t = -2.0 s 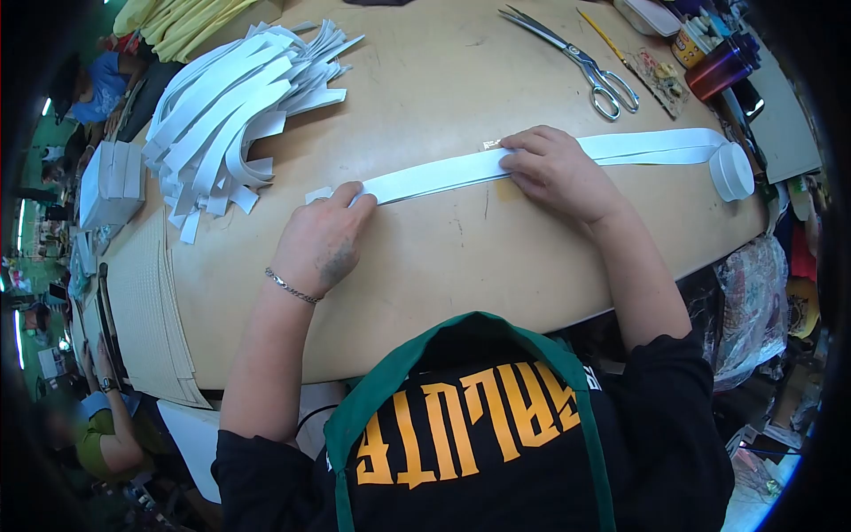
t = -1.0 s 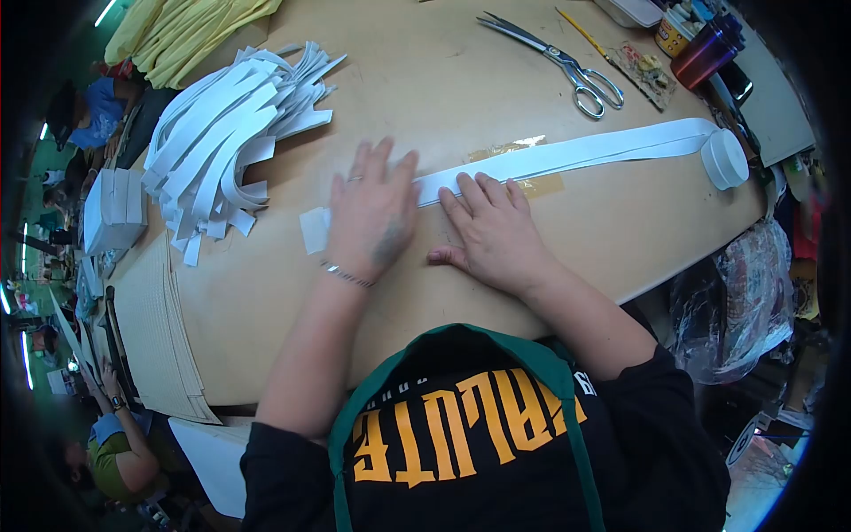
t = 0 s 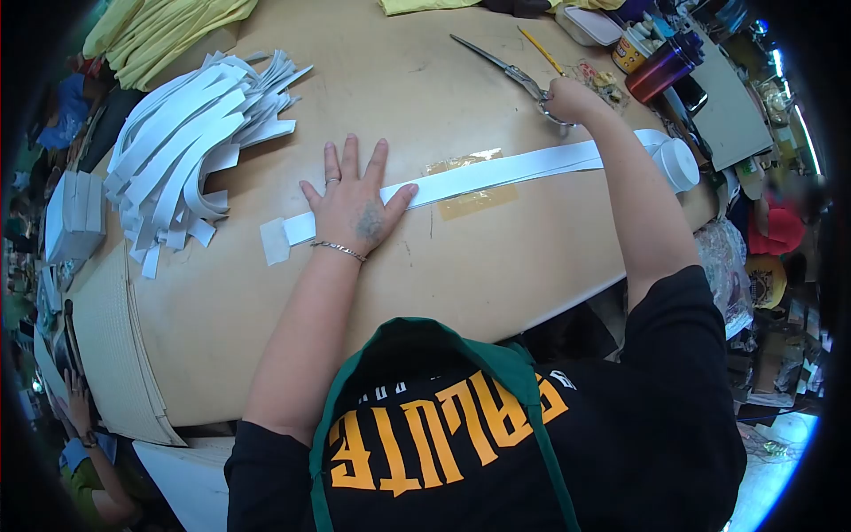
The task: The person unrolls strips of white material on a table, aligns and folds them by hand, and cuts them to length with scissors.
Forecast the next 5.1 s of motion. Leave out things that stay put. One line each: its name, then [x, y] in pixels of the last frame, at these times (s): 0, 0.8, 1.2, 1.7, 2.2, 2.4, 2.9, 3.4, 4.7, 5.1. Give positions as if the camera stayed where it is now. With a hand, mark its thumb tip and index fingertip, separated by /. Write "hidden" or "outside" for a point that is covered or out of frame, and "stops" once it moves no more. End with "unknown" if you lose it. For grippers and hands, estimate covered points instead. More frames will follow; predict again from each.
large silver scissors: [519, 76] [499, 307] [491, 299] [493, 302] [540, 297] [524, 290] [504, 297] [477, 279] [488, 89] [488, 89]
long folded white strip: [479, 174] [479, 174] [479, 174] [479, 174] [479, 174] [479, 174] [479, 174] [479, 174] [504, 167] [479, 175]
right hand: [542, 108]/[554, 106] [519, 347]/[521, 368] [509, 338]/[512, 366] [527, 330]/[514, 367] [592, 306]/[550, 359] [596, 286]/[544, 352] [570, 300]/[524, 360] [474, 314]/[494, 344] [452, 203]/[423, 178] [526, 157]/[522, 150]

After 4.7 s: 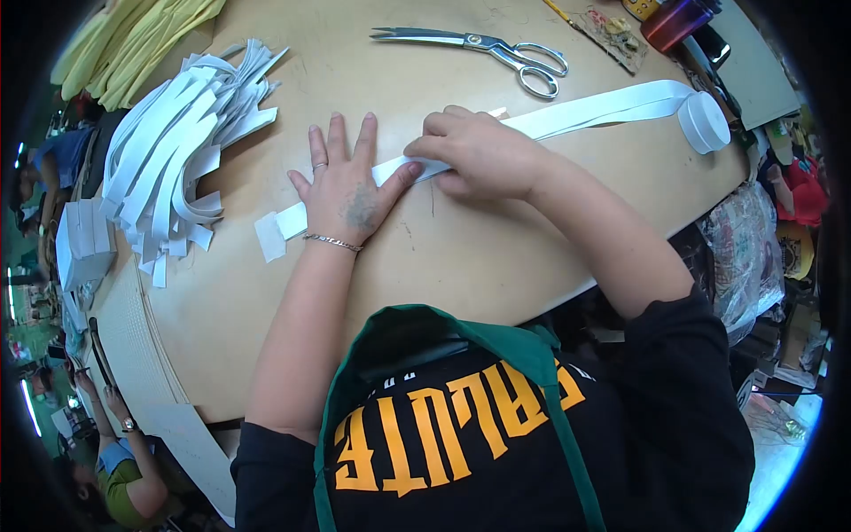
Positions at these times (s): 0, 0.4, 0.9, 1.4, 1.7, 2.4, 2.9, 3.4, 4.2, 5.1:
large silver scissors: [481, 43] [481, 43] [478, 43] [568, 130] [506, 320] [495, 296] [519, 290] [475, 274] [482, 264] [479, 239]
long folded white strip: [509, 129] [482, 141] [473, 145] stops
right hand: [454, 175]/[417, 150] [535, 116]/[531, 108] [526, 72]/[521, 59] [574, 184]/[597, 193] [558, 353]/[550, 377] [533, 323]/[532, 353] [590, 295]/[552, 348] [493, 306]/[514, 340] [493, 299]/[523, 336] [479, 298]/[508, 329]

